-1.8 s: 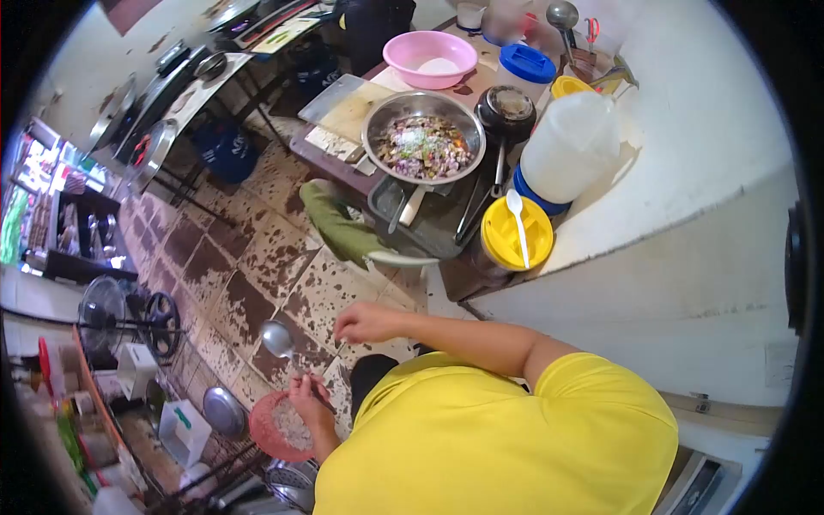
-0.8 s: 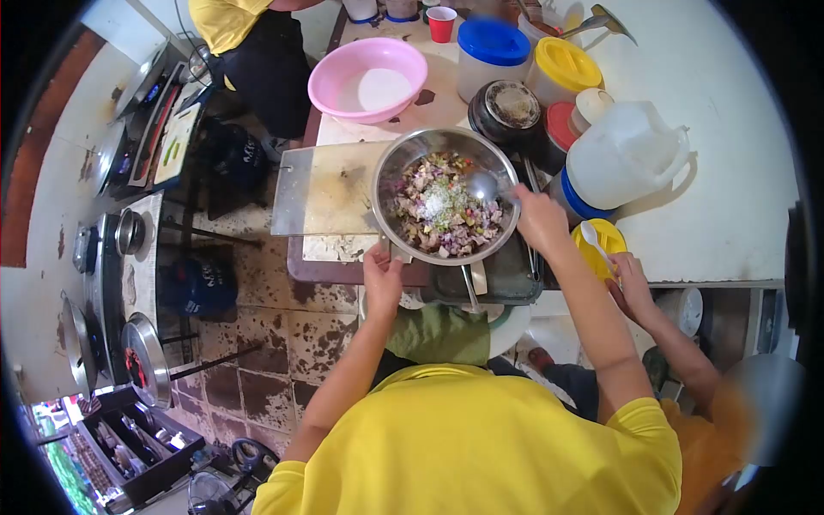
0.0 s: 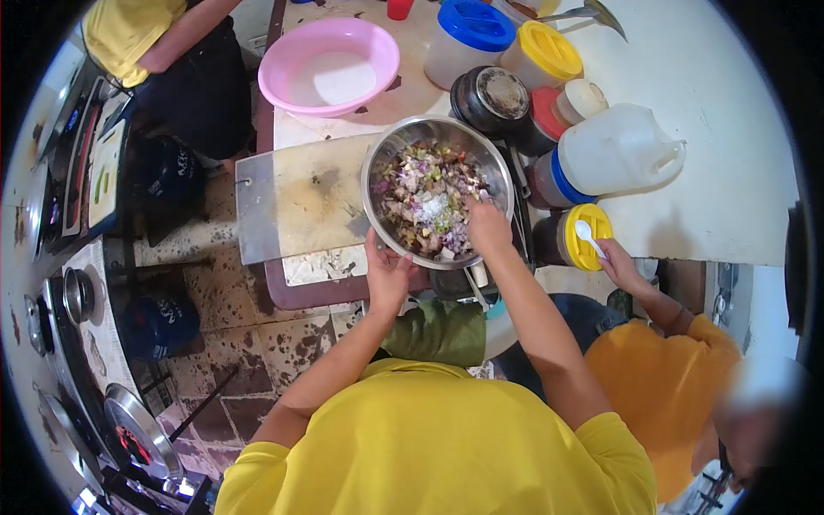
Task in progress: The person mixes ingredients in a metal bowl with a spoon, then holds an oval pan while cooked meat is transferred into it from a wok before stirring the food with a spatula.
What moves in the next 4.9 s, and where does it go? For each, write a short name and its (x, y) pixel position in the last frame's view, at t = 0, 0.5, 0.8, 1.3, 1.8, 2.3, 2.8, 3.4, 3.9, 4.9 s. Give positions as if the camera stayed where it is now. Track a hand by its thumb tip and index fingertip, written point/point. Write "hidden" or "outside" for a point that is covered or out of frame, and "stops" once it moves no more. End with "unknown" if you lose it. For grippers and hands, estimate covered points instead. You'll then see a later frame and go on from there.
metal spoon: (466, 203) (437, 194) (453, 194) (475, 210) (474, 212) (473, 210) (467, 162) (465, 170) (459, 228) (469, 219)
left hand: (408, 260)/(374, 228) (406, 258)/(372, 226) (407, 257)/(375, 228) (405, 255)/(397, 254) (405, 253)/(395, 252) (401, 253)/(382, 234) (393, 250)/(366, 221) stops
right hand: (478, 217)/(472, 208) (462, 219)/(454, 209) (474, 223)/(464, 214) (495, 230)/(486, 223) (498, 230)/(489, 218) (504, 221)/(495, 216) (477, 166)/(471, 160) (477, 175)/(472, 168) (490, 258)/(478, 242) (475, 243)/(472, 233)

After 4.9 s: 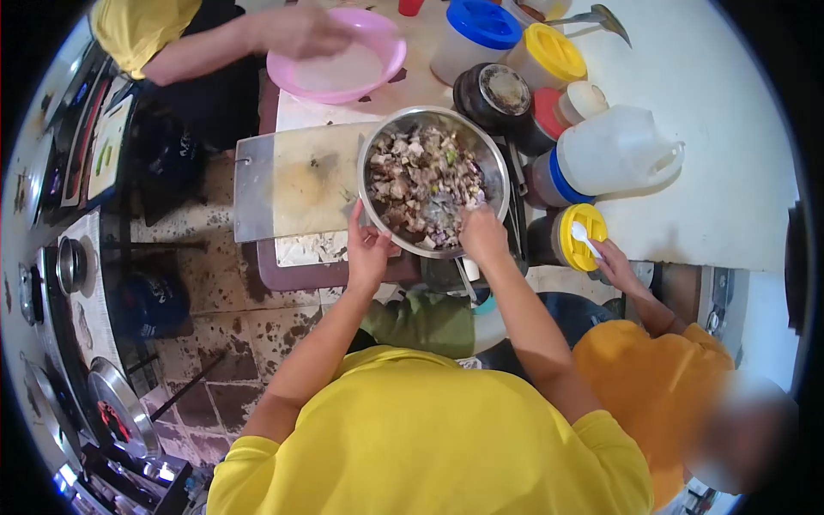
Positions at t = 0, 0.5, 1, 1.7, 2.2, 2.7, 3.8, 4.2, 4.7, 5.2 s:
metal spoon: (463, 209) (455, 214) (467, 218) (461, 146) (480, 164) (447, 209) (494, 175) (502, 165) (449, 192) (444, 210)
left hand: (388, 237)/(359, 204) (389, 236)/(359, 203) (388, 234)/(360, 202) (371, 207)/(361, 169) (369, 203)/(358, 172) (369, 199)/(357, 175) (385, 231)/(360, 199) (364, 196)/(358, 174) (365, 192)/(357, 171) (396, 242)/(364, 206)
right hand: (468, 233)/(465, 223) (479, 232)/(475, 228) (489, 230)/(482, 225) (481, 159)/(470, 150) (498, 178)/(491, 170) (479, 236)/(466, 217) (514, 195)/(506, 185) (517, 178)/(511, 170) (488, 213)/(470, 199) (475, 234)/(464, 221)

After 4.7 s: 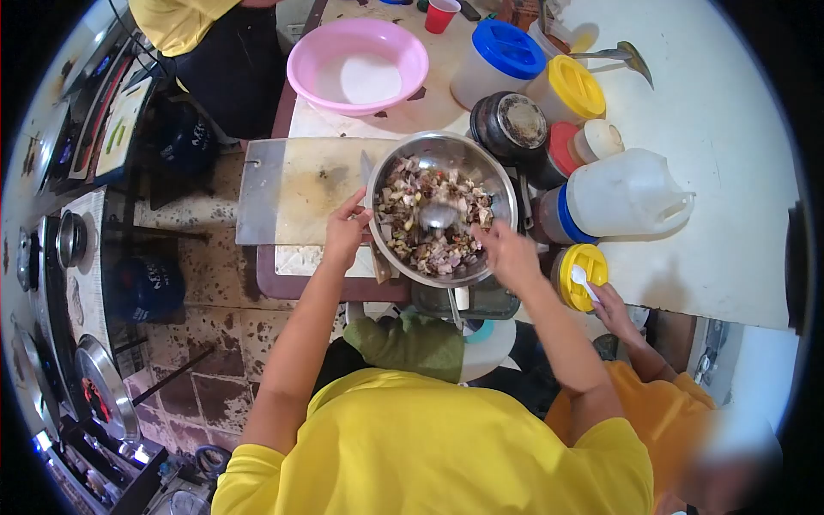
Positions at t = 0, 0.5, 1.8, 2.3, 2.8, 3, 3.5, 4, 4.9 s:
metal spoon: (455, 221) (447, 240) (458, 193) (461, 263) (454, 275) (457, 235) (476, 222) (511, 188) (464, 192)
left hand: (370, 212)/(365, 189) (396, 266)/(368, 227) (376, 220)/(371, 199) (382, 244)/(369, 210) (393, 261)/(368, 228) (399, 265)/(370, 229) (367, 200)/(366, 179) (377, 226)/(367, 197) (372, 203)/(366, 179)
right hand: (491, 247)/(475, 231) (476, 267)/(466, 253) (477, 205)/(470, 196) (483, 307)/(475, 279) (476, 309)/(463, 287) (469, 264)/(463, 245) (493, 244)/(480, 226) (536, 214)/(526, 198) (470, 197)/(464, 191)

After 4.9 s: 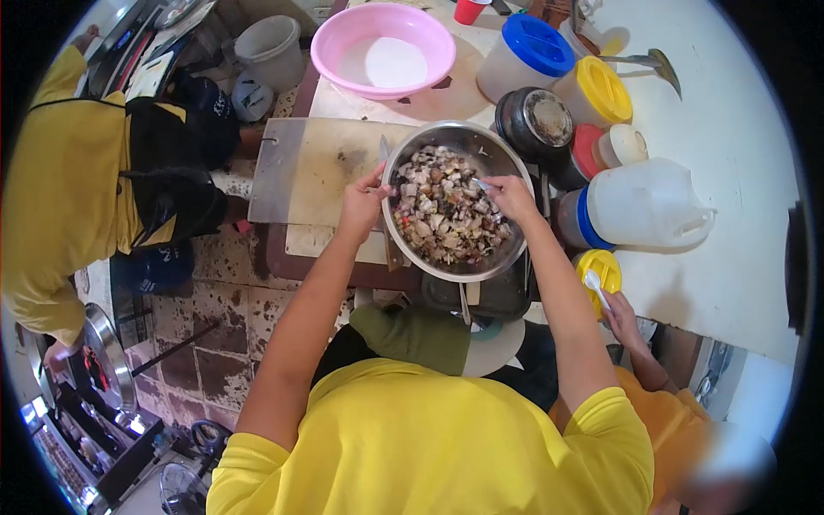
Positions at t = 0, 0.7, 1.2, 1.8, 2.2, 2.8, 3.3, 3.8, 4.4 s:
metal spoon: (484, 185) (489, 236) (464, 213) (445, 155) (463, 154) (458, 240) (471, 231) (451, 215) (436, 261)
wooden-handled knife: (385, 203) (385, 203) (385, 203) (385, 203) (385, 203) (366, 164) stops
left hand: (389, 189)/(385, 163) (409, 248)/(385, 214) (383, 211)/(377, 173) (395, 158)/(404, 135) (393, 244)/(384, 256) (365, 201)/(349, 207) (395, 213)/(397, 222) (384, 225)/(386, 232) (383, 226)/(378, 226)
right hand: (490, 191)/(484, 184) (500, 261)/(494, 240) (496, 240)/(483, 223) (473, 171)/(454, 163) (496, 165)/(482, 157) (496, 258)/(493, 255) (491, 268)/(489, 253) (454, 248)/(460, 243) (440, 286)/(435, 270)

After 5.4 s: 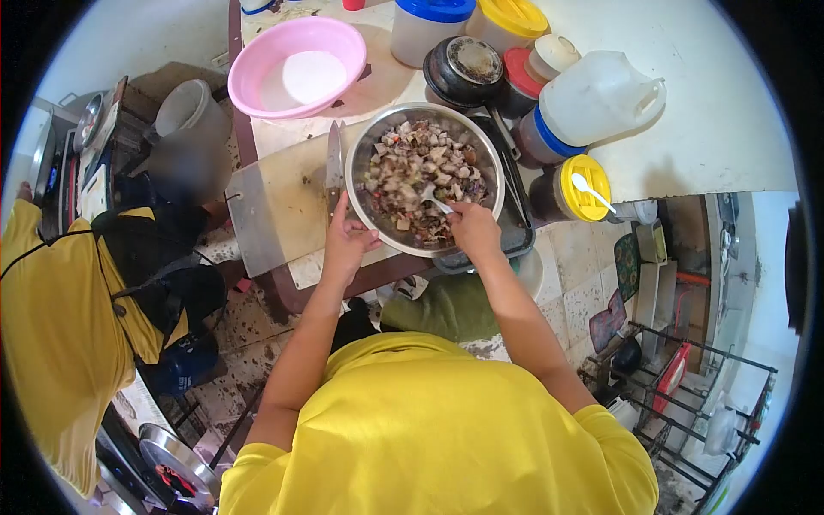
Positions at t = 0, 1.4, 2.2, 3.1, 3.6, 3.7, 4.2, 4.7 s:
metal spoon: (439, 203) (459, 139) (411, 181) (479, 173) (397, 167) (391, 183) (409, 190) (410, 193)
metal mixing bowl of chopped meat: (425, 179) (418, 172) (399, 182) (406, 179) (387, 178) stops
wooden-handled knife: (335, 180) (335, 180) (335, 180) (335, 180) (335, 180) (335, 180) (305, 197) (279, 190)
left hand: (376, 235)/(346, 193) (369, 227)/(340, 183) (319, 222)/(313, 212) (332, 209)/(323, 186) (319, 215)/(307, 195) (315, 216)/(306, 199) (305, 228)/(291, 221) (290, 243)/(279, 238)
right hand: (454, 216)/(454, 210) (476, 148)/(465, 140) (441, 192)/(433, 178) (505, 207)/(499, 194) (430, 204)/(418, 180) (423, 222)/(410, 195) (449, 221)/(446, 210) (437, 232)/(441, 224)

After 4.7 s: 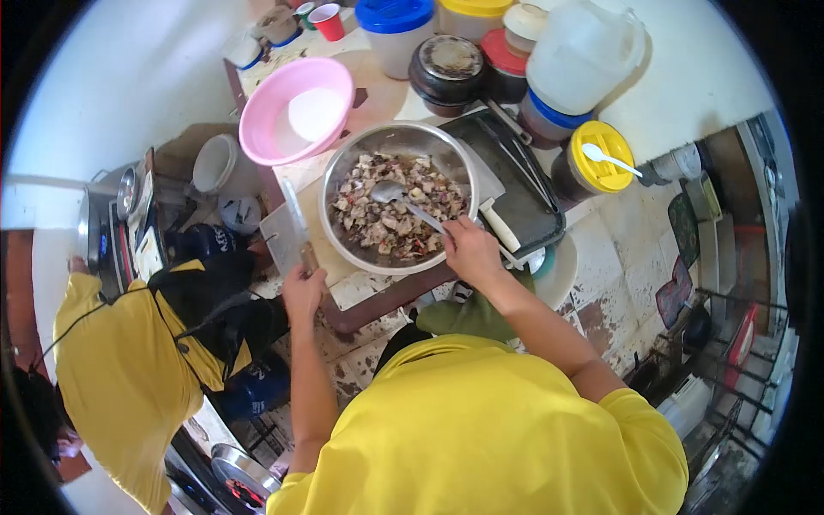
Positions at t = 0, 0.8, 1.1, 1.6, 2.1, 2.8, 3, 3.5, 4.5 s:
metal spoon: (412, 207) (414, 217) (411, 212) (406, 192) (397, 200) (399, 146) (359, 165) (398, 151) (387, 205)
metal mixing bowl of chopped meat: (398, 197) (398, 197) (398, 197) (395, 198) (372, 206) stops
wooden-handled knife: (299, 228) (498, 182) (507, 172) stops
left hand: (319, 272)/(311, 269) (551, 216)/(543, 225) (540, 213)/(533, 200) (340, 237)/(327, 225) (326, 248)/(317, 232) (318, 241)/(303, 222) (308, 228)/(298, 207) (323, 253)/(304, 236) (342, 258)/(317, 248)
right hand: (446, 239)/(449, 231) (428, 265)/(433, 235) (437, 259)/(439, 234) (436, 210)/(427, 192) (433, 207)/(420, 199) (424, 142)/(415, 140) (368, 157)/(362, 158) (414, 147)/(409, 146) (411, 210)/(401, 206)

